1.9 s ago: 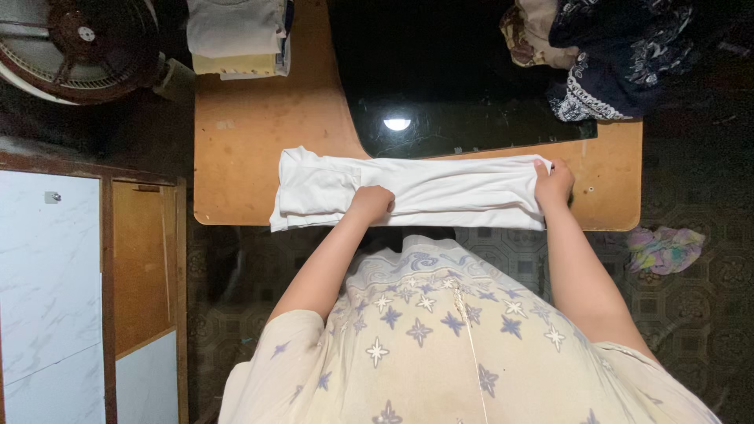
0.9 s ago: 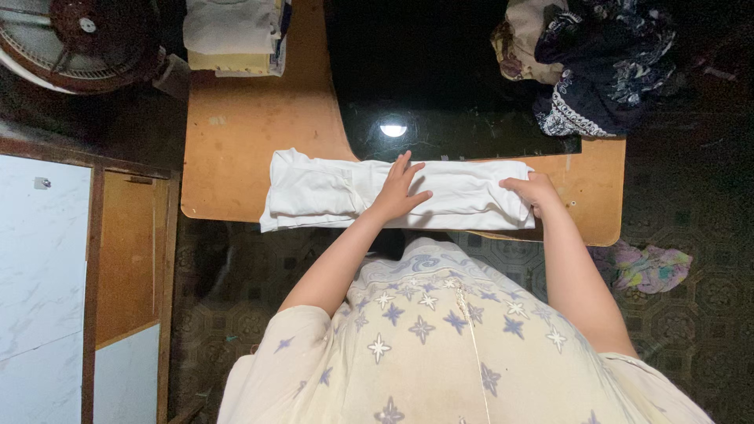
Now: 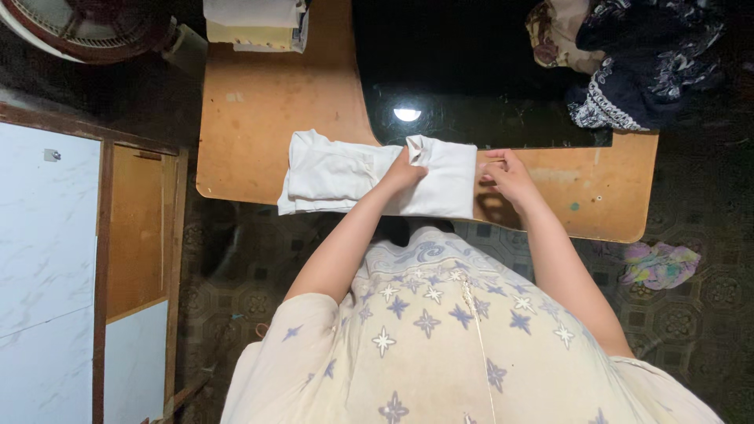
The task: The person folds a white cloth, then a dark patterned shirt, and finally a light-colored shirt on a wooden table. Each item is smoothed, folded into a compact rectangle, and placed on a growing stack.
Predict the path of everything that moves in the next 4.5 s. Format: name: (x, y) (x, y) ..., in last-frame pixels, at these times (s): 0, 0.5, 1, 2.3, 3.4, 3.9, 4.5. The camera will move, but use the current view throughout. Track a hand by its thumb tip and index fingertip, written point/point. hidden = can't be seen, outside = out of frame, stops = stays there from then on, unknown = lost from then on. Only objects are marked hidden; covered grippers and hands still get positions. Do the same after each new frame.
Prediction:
white shirt: (379, 177) (384, 175) (387, 171) (421, 152) (434, 119) (453, 100) (439, 123)
left hand: (427, 169)/(421, 145) (406, 172)/(396, 137) (415, 192)/(382, 154) (402, 155)/(399, 138) (416, 126)/(426, 112) (398, 142)/(420, 124) (403, 150)/(398, 149)
right hand: (482, 166)/(487, 156) (471, 176)/(485, 164) (457, 174)/(463, 168) (464, 161)/(469, 143) (434, 156)/(422, 140) (448, 174)/(448, 143) (454, 165)/(457, 165)

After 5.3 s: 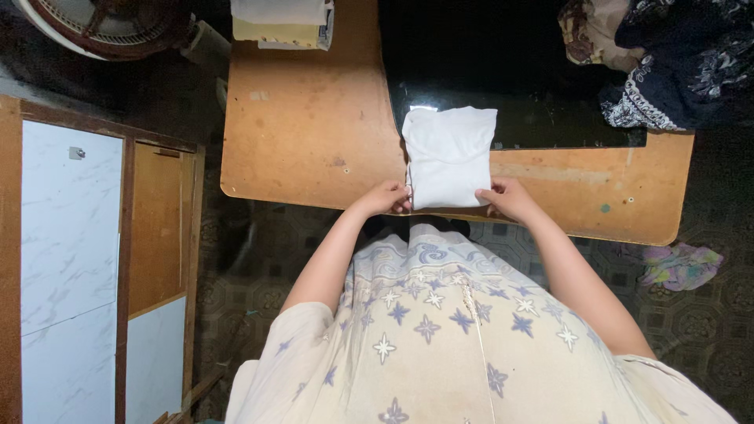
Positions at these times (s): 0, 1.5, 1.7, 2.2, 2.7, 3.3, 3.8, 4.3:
white shirt: (449, 157) (441, 160) (437, 162) (432, 154) (426, 144) outside outside outside
left hand: (410, 189)/(406, 196) (450, 163)/(444, 127) (439, 172)/(433, 131) (418, 173)/(382, 151) (415, 162)/(393, 141) (285, 5)/outside (317, 45)/outside (371, 66)/(349, 3)
right hand: (477, 194)/(478, 193) (440, 167)/(445, 127) (442, 168)/(456, 126) (449, 178)/(484, 142) (442, 161)/(467, 126) (340, 15)/outside (319, 61)/(310, 7) (382, 70)/(387, 20)

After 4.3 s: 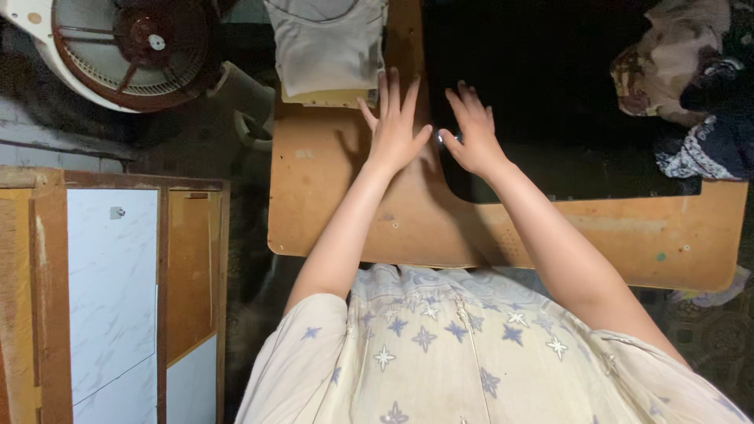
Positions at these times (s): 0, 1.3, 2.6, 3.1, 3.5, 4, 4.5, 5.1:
dark navy patterned shirt: (713, 132) (731, 140) (530, 222) (504, 218) (524, 236) (506, 229) (512, 232) (509, 218)
left hand: (430, 130)/(414, 75) (570, 154)/(561, 146) (411, 176)/(403, 158) (455, 199)/(438, 182) (502, 212)/(509, 220) (412, 174)/(412, 175) (481, 244)/(493, 200) (430, 191)/(438, 170)
right hand: (442, 135)/(450, 89) (618, 194)/(624, 179) (559, 226)/(555, 196) (567, 201)/(577, 191) (505, 249)/(499, 232) (527, 251)/(520, 221) (519, 229)/(509, 212) (575, 211)/(562, 194)

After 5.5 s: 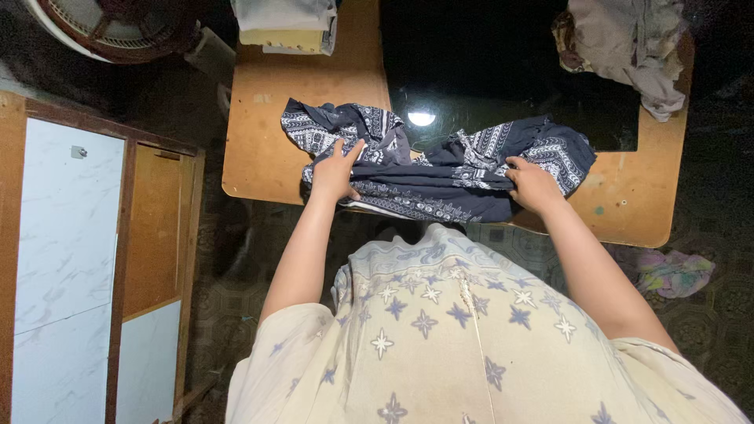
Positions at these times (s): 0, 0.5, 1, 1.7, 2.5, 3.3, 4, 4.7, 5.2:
dark navy patterned shirt: (438, 171) (441, 164) (488, 6) (449, 101) (451, 142) (437, 142) (440, 133) (432, 137) (464, 88)
left hand: (356, 200)/(361, 145) (350, 152)/(349, 143) outside (302, 140)/(306, 119) (342, 160)/(316, 144) (369, 163)/(358, 135) (384, 133)/(371, 103) (362, 79)/(335, 51) outside
right hand: (509, 194)/(504, 175) (535, 178)/(525, 153) (681, 6)/(710, 10) (565, 158)/(552, 140) (449, 210)/(440, 186) (456, 185)/(458, 154) (522, 151)/(539, 122) (515, 100)/(534, 65) (627, 14)/outside

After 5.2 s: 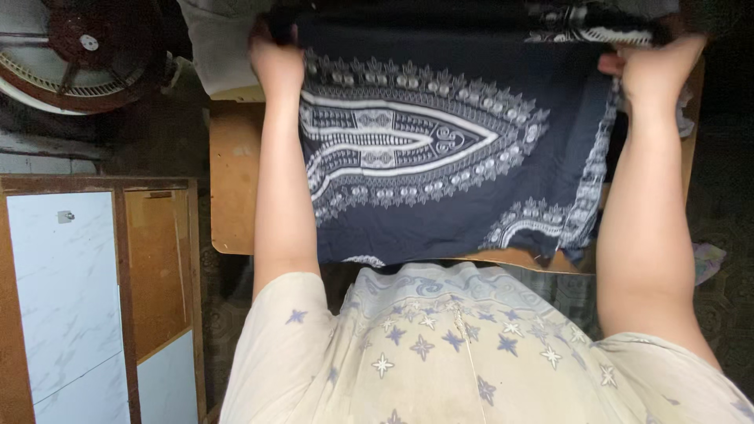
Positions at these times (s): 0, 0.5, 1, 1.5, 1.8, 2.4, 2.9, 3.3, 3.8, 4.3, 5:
dark navy patterned shirt: (454, 135) (458, 102) (448, 112) (436, 130) (429, 151) (418, 172) (426, 156) (431, 157) (430, 155) (429, 154) (432, 149)
left hand: (291, 24)/(263, 17) (345, 68)/(305, 29) (316, 178)/(281, 167) (285, 182)/(280, 184) (263, 209)/(255, 213) (274, 231)/(271, 222) (258, 180)/(254, 169) (313, 215)/(284, 210) (316, 223)/(296, 189) (291, 153)/(274, 131) (268, 183)/(268, 185)
right hand: (628, 48)/(673, 22) (523, 115)/(543, 68) (522, 206)/(520, 189) (529, 200)/(535, 189) (552, 233)/(549, 218) (560, 260)/(570, 245) (582, 170)/(594, 151) (411, 221)/(405, 197) (376, 241)/(362, 229) (394, 141)/(408, 107) (406, 183)/(416, 164)

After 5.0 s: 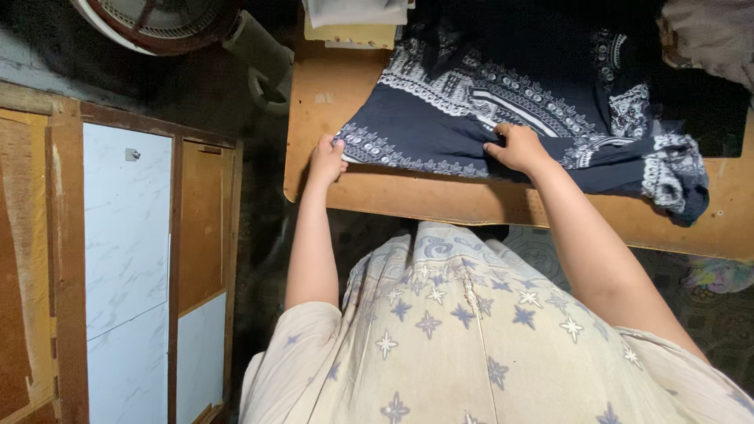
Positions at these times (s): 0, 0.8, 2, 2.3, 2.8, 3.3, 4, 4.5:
dark navy patterned shirt: (518, 115) (481, 117) (510, 116) (497, 118) (513, 113) (516, 116) (517, 116) (528, 117)
left hand: (342, 142)/(340, 144) (480, 162)/(484, 132) (532, 153)/(528, 144) (526, 154)/(522, 144) (542, 167)/(554, 125) (477, 154)/(496, 129) (529, 174)/(539, 142) (522, 173)/(527, 139)
right hand: (487, 149)/(497, 132) (573, 158)/(611, 120) (614, 190)/(620, 170) (623, 225)/(613, 209) (645, 177)/(661, 144) (622, 170)/(620, 163) (599, 184)/(615, 155) (598, 167)/(601, 151)

